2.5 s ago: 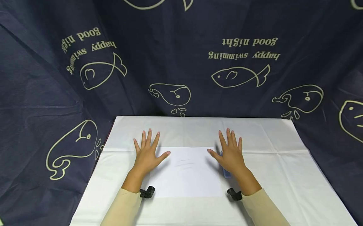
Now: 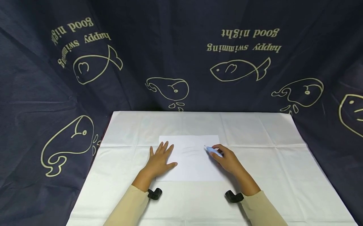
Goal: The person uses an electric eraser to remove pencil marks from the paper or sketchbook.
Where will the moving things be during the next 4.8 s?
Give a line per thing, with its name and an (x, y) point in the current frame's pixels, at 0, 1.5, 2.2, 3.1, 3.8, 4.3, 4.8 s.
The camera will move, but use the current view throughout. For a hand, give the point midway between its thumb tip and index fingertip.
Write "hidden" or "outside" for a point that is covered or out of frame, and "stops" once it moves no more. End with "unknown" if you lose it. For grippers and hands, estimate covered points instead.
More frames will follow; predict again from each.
light blue electric eraser: (214, 152) (211, 157) (210, 157) (208, 157) stops
right hand: (214, 151) (212, 157) (211, 156) (209, 156) stops

